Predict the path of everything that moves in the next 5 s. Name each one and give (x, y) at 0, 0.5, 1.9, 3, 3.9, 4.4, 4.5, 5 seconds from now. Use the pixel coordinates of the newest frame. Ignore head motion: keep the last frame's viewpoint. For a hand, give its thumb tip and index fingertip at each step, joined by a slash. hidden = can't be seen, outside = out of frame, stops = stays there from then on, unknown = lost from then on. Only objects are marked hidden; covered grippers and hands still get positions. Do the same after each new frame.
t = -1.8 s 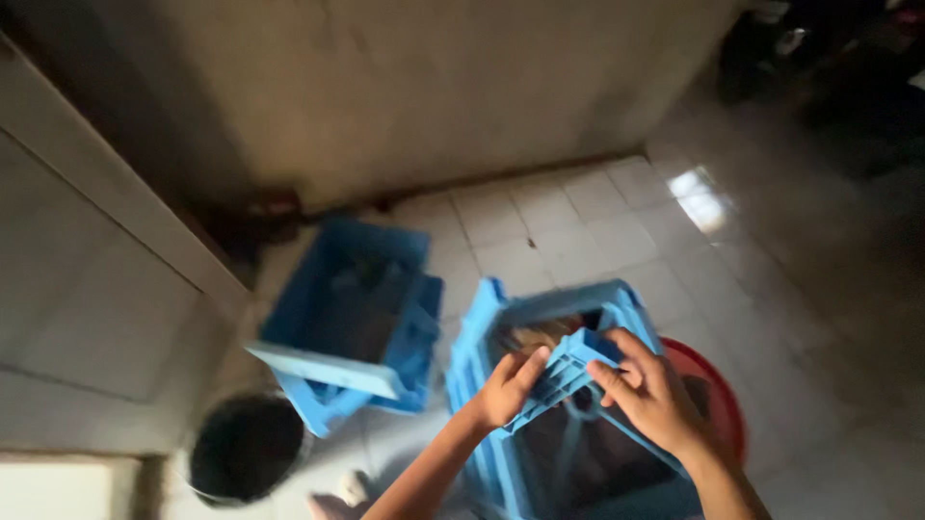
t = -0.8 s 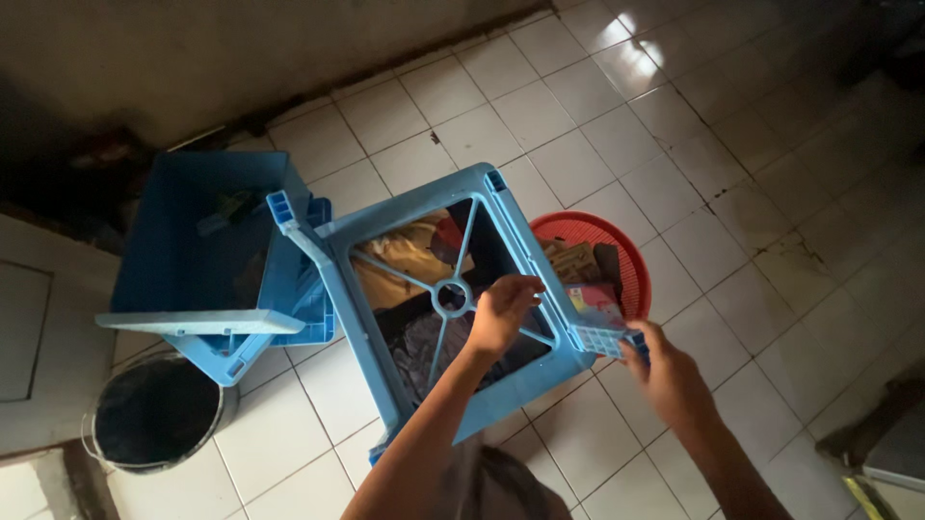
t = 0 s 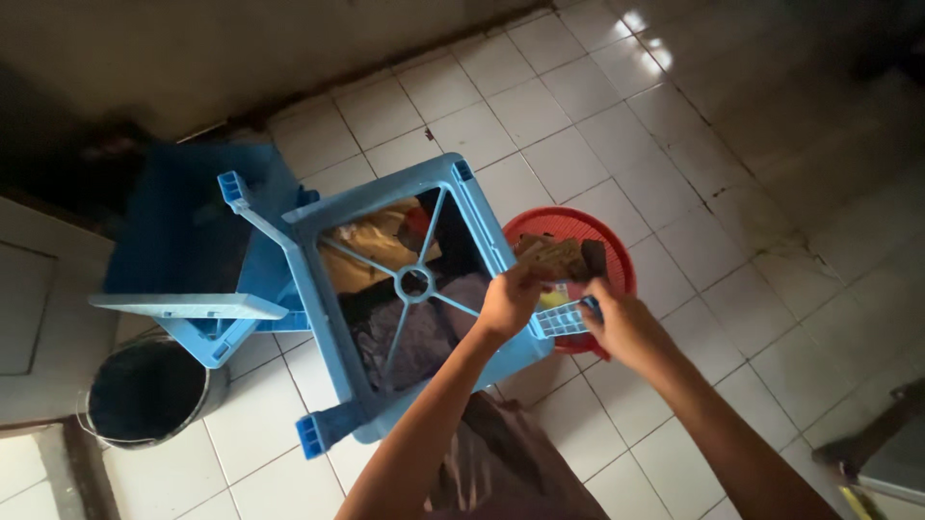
blue plastic support post: (564, 319) (576, 314) hidden (584, 320) (584, 323) (574, 326) (575, 331) (619, 296)
left hand: (537, 279)/(550, 272) (611, 335)/(608, 270) (615, 329)/(607, 284) (568, 399)/(515, 322) (621, 334)/(607, 295) (619, 335)/(593, 293) (618, 337)/(601, 293) (400, 370)/(398, 334)
right hand: (580, 310)/(589, 296) (603, 298)/(612, 256) (552, 305)/(564, 223) (589, 280)/(601, 299) (600, 295)/(590, 201) (592, 301)/(599, 202) (586, 296)/(589, 212) (493, 288)/(462, 290)

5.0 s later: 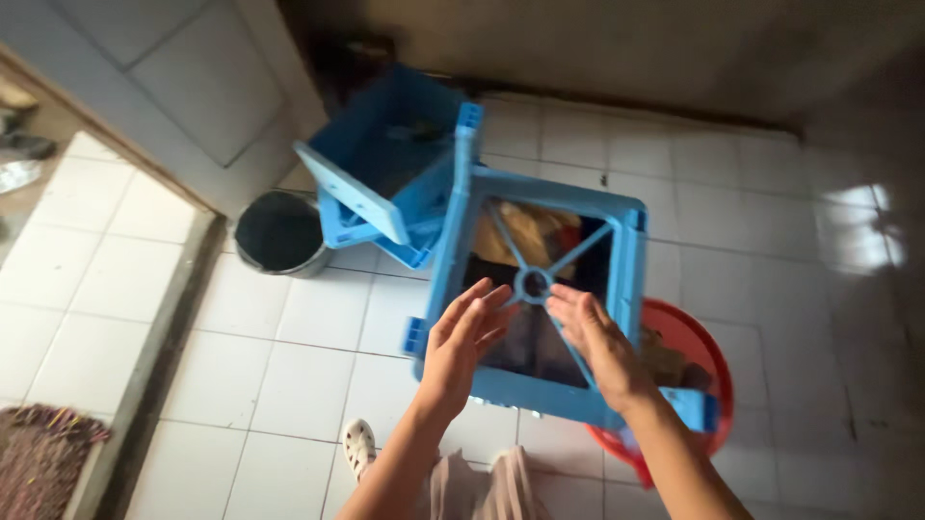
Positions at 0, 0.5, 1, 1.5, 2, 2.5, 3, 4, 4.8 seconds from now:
blue plastic support post: hidden hidden hidden (419, 143) (419, 143) (407, 157) (379, 126) (570, 281) (667, 203)
left hand: (476, 306)/(488, 284) (282, 234)/(314, 223) (315, 182)/(337, 182) (377, 159)/(389, 167) (383, 173)/(395, 178) (386, 183)/(393, 191) (393, 144)/(395, 140) (555, 320)/(570, 275) (569, 303)/(578, 265)
right hand: (591, 296)/(557, 289) (387, 218)/(387, 220) (452, 189)/(447, 195) (462, 209)/(475, 206) (462, 192)/(464, 172) (417, 193)/(416, 198) (385, 207)/(402, 182) (584, 274)/(601, 280) (684, 199)/(699, 196)

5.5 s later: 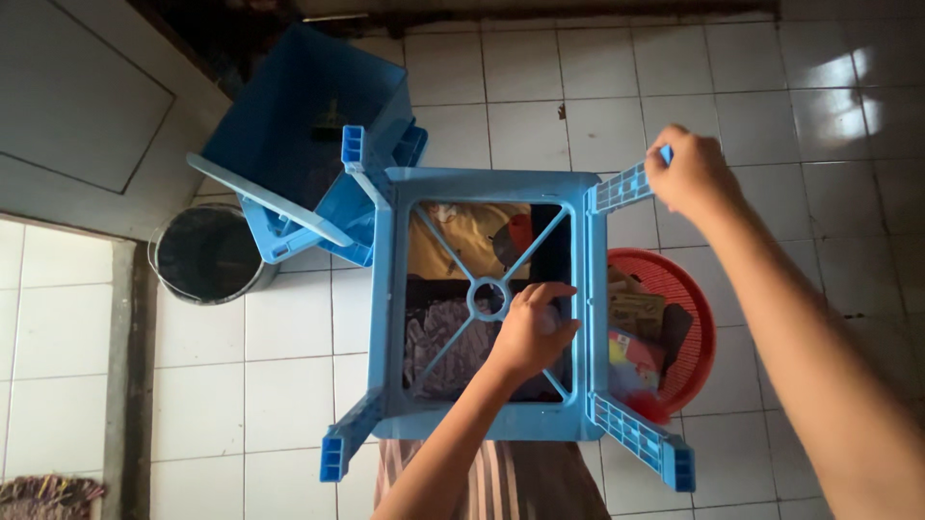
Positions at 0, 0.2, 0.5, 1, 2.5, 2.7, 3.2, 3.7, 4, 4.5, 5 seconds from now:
blue plastic support post: (629, 185) (624, 182) (625, 184) (614, 174) (632, 168) (632, 166) (634, 172) (626, 165) (610, 172) (612, 174) (635, 184)
left hand: (575, 326)/(572, 289) (578, 318)/(577, 285) (583, 316)/(581, 284) (594, 233)/(588, 190) (636, 193)/(638, 148) (636, 193)/(634, 153) (636, 194)/(638, 151) (631, 186)/(632, 144) (626, 189)/(631, 145) (629, 192)/(627, 148) (432, 159)/(433, 138)
right hand: (654, 155)/(654, 159) (645, 153)/(647, 160) (647, 161)/(648, 168) (630, 156)/(632, 161) (663, 32)/outside (598, 78)/(635, 1) (668, 62)/outside (694, 57)/outside (584, 115)/(635, 37) (593, 104)/(636, 41) (549, 94)/(549, 57)

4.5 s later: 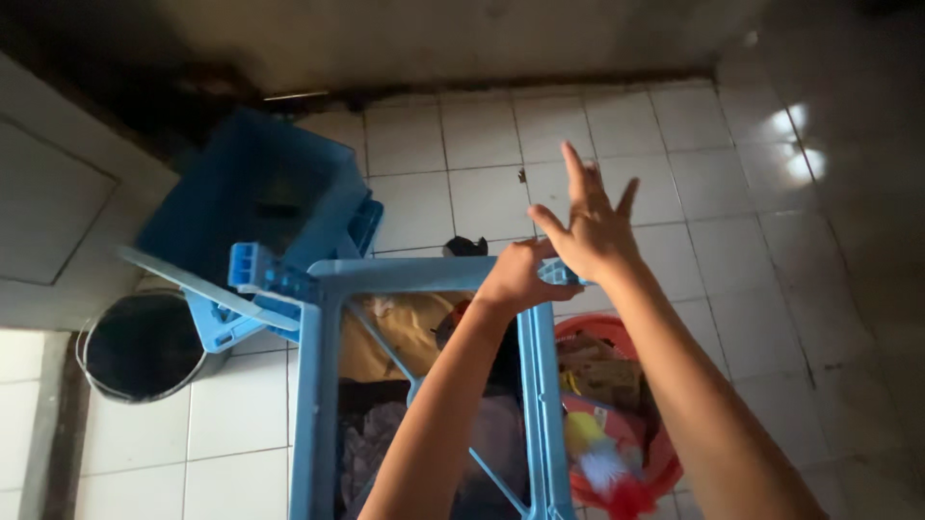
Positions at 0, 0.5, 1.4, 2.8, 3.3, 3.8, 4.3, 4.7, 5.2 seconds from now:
blue plastic support post: (556, 272) outside stops
blue plastic drawer: (253, 220) (253, 220) (253, 220) (243, 218) (249, 223) (245, 220) (209, 218) (92, 210) (38, 189)
green brush and rag: (282, 220) (282, 220) (282, 220) (311, 251) (306, 250) (317, 243) (288, 168) (363, 240) hidden
left hand: (574, 293)/(569, 246) (354, 276)/(360, 249) (102, 404)/(133, 386) (248, 340)/(250, 326) (251, 326)/(254, 318) (249, 323)/(248, 315) (231, 287)/(227, 269) (139, 252)/(131, 228) (85, 250)/(72, 218)
right hand: (526, 210)/(566, 147) (467, 219)/(472, 174) (275, 364)/(277, 366) (325, 262)/(330, 256) (317, 253)/(320, 250) (327, 249)/(328, 244) (303, 193)/(312, 188) (348, 259)/(365, 256) (269, 239)/(275, 206)

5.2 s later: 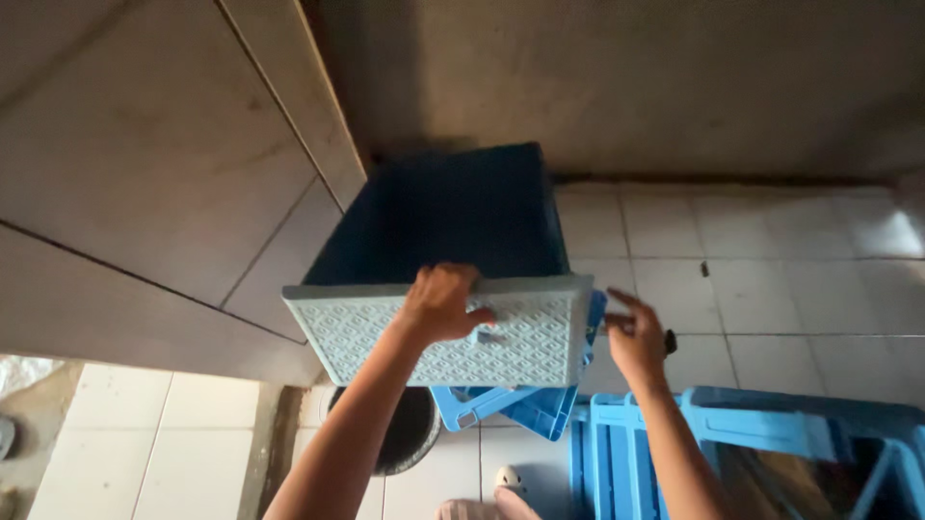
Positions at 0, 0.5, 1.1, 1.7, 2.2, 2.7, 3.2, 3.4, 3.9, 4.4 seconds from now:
blue plastic drawer: (441, 260) (531, 297) outside outside outside outside outside outside outside outside
left hand: (494, 320)/(475, 289) (622, 392)/(594, 312) outside/(600, 494) outside outside outside outside outside outside outside
right hand: (609, 321)/(609, 289) (638, 433)/(669, 332) outside outside outside outside outside outside outside outside

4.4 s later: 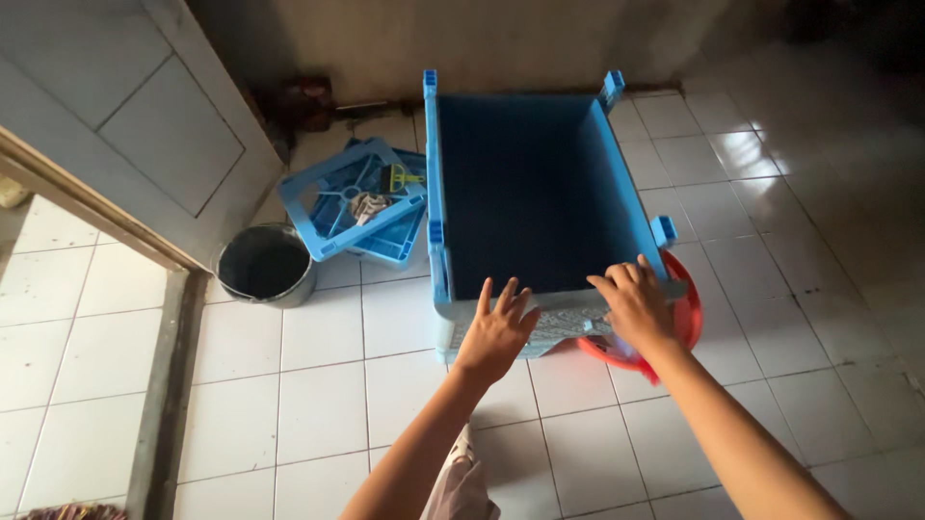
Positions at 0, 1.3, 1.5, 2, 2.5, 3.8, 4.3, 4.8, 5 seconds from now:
blue plastic drawer: (542, 209) (516, 181) (516, 181) (516, 181) hidden hidden hidden hidden hidden
pink and blue picture book: hidden hidden hidden (612, 315) (612, 315) (585, 370) (590, 348) (601, 354) (605, 357)
multicolored feather duster: (629, 331) (629, 331) (629, 331) (629, 331) (629, 331) (629, 331) (609, 350) (612, 354) (620, 349)
left hand: (522, 326)/(541, 304) (628, 253)/(632, 238) (683, 275)/(685, 264) (644, 348)/(642, 349) (598, 344)/(597, 342) (578, 342)/(575, 345) (591, 329)/(594, 326) (590, 333)/(598, 323) (604, 333)/(606, 314)
right hand: (608, 314)/(590, 276) (682, 238)/(689, 208) (733, 273)/(739, 259) (664, 356)/(654, 357) (606, 346)/(600, 355) (619, 379)/(623, 378) (594, 373)/(595, 373) (608, 362)/(607, 350) (615, 364)/(613, 357)

